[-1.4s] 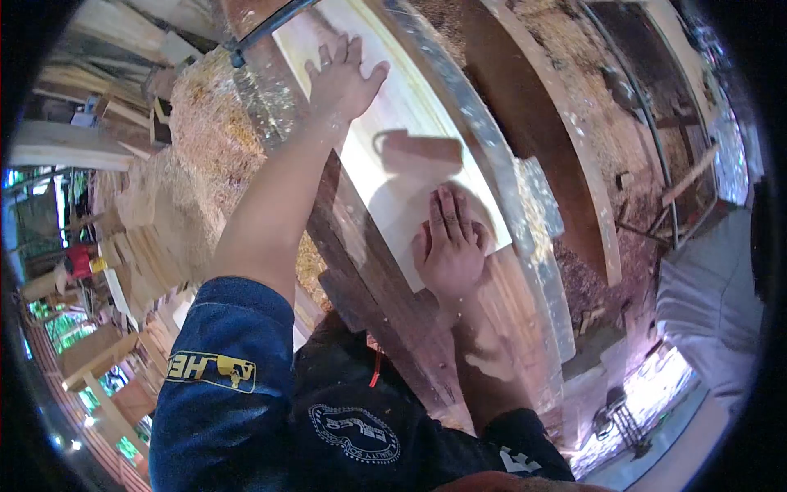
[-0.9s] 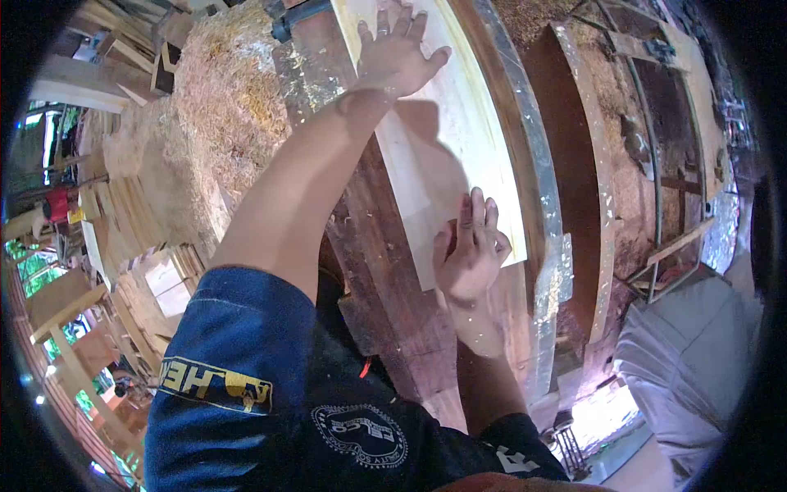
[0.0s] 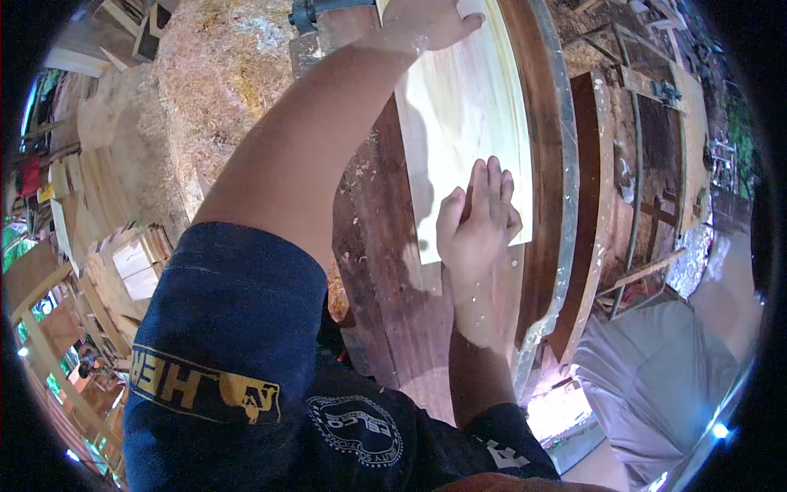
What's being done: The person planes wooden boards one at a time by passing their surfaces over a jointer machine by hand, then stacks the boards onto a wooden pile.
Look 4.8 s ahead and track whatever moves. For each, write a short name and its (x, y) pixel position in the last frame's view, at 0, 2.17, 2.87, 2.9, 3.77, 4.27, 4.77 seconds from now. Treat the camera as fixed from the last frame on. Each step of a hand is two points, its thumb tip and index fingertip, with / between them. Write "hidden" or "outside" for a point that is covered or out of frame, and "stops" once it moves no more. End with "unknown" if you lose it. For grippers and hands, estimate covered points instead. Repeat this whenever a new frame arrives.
pale wooden board: (465, 98) hidden outside outside hidden outside (327, 288)

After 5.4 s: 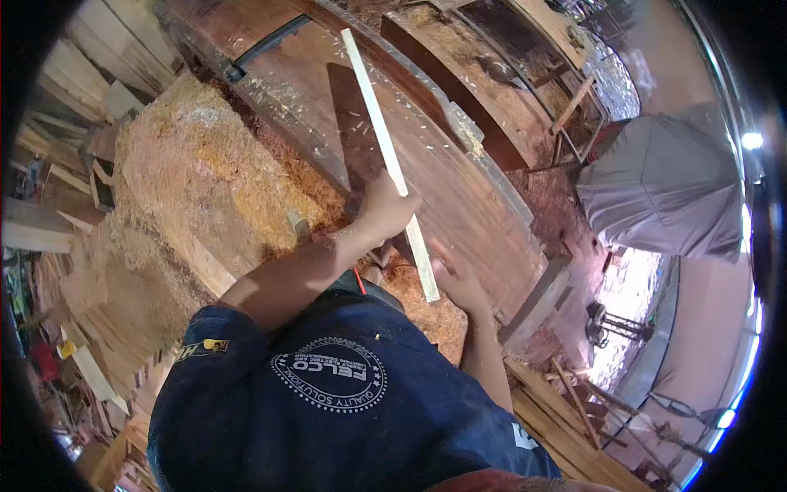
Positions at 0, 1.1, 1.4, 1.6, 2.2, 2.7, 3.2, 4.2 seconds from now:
pale wooden board: (389, 157) (458, 220) (455, 220) (456, 218) (442, 228) (410, 142) (407, 131) (349, 79)
left hand: (413, 197)/(400, 179) (432, 249)/(439, 219) (440, 246)/(450, 215) (442, 219)/(444, 186) (420, 210)/(414, 173) (372, 119)/(362, 87) (408, 131)/(391, 110) (344, 70)/(328, 58)
right hand: (432, 263)/(431, 246) (505, 307)/(505, 315) (506, 306)/(507, 317) (508, 305)/(507, 315) (511, 300)/(509, 308) (493, 205)/(499, 216) (462, 189)/(465, 175) (388, 121)/(392, 105)

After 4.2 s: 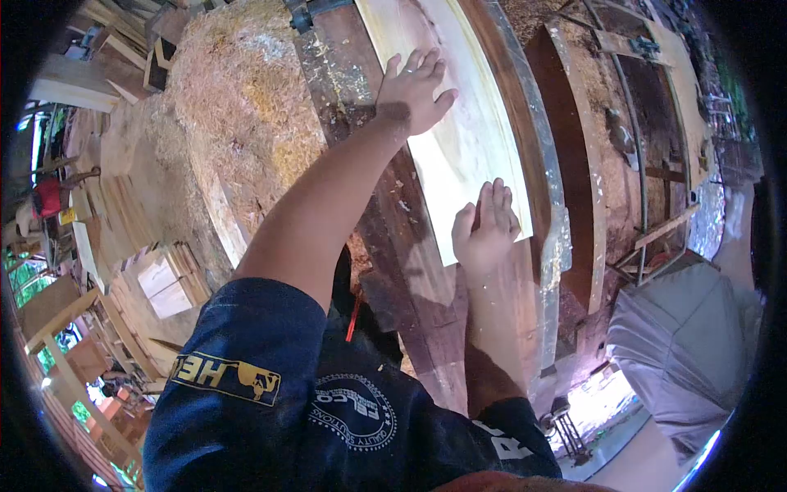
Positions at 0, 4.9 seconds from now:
pale wooden board: (453, 111) outside
left hand: (452, 91)/(438, 58) outside
right hand: (472, 208)/(490, 186) outside

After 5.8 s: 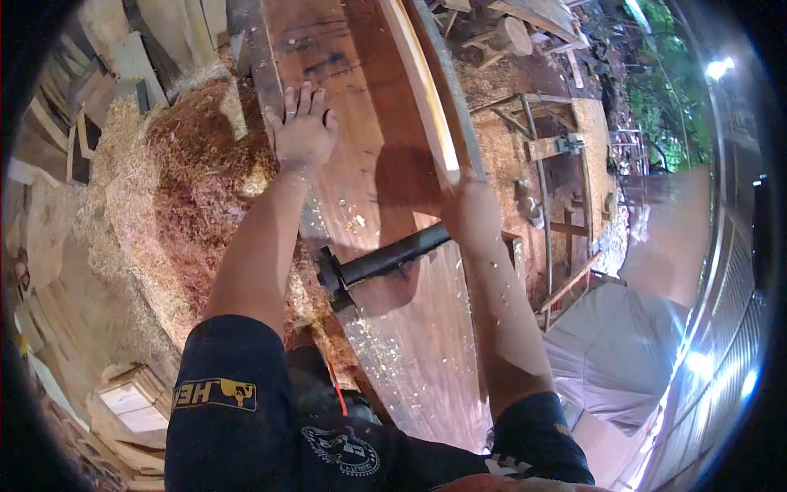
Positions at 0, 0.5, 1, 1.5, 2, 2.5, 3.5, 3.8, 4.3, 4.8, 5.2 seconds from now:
pale wooden board: (421, 80) (422, 270) (427, 423) (469, 472) (512, 489) (466, 489) (464, 491) (440, 469) (436, 434) (454, 397) (456, 380)
left hand: (328, 113)/(317, 89) (293, 218)/(292, 204) (441, 455)/(438, 434) outside/(507, 483) outside (425, 485)/(443, 489) (457, 482)/(465, 478) (459, 473)/(461, 470) (433, 445)/(446, 430) (451, 407)/(460, 388) (450, 379)/(458, 357)
right hand: (450, 194)/(465, 181) (454, 353)/(463, 355) (417, 440)/(406, 432) (449, 459)/(432, 455) (515, 476)/(516, 461) outside/(491, 484) outside (417, 491)/(421, 486) (419, 469)/(418, 471) (451, 438)/(453, 441) (455, 423)/(459, 427)

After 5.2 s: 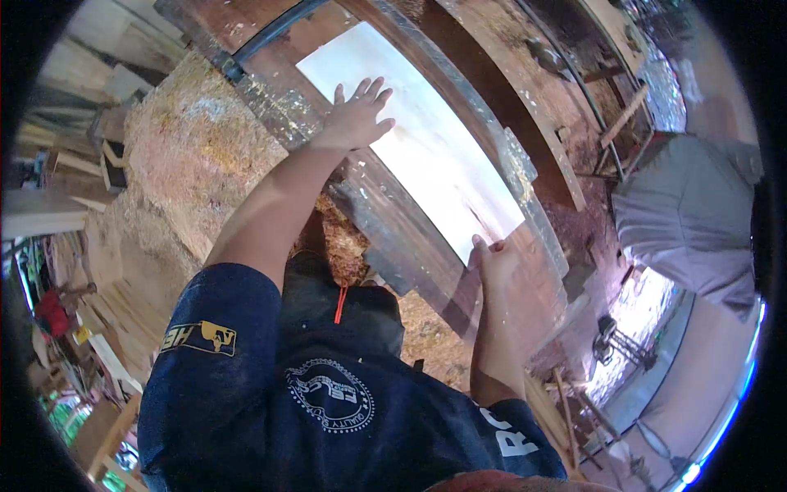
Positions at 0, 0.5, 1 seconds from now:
pale wooden board: (418, 135) (409, 126) (381, 94)
left hand: (392, 122)/(387, 89) (410, 126)/(395, 98) (373, 80)/(361, 55)
right hand: (477, 241)/(493, 254) (465, 221)/(477, 201) (431, 173)/(442, 150)

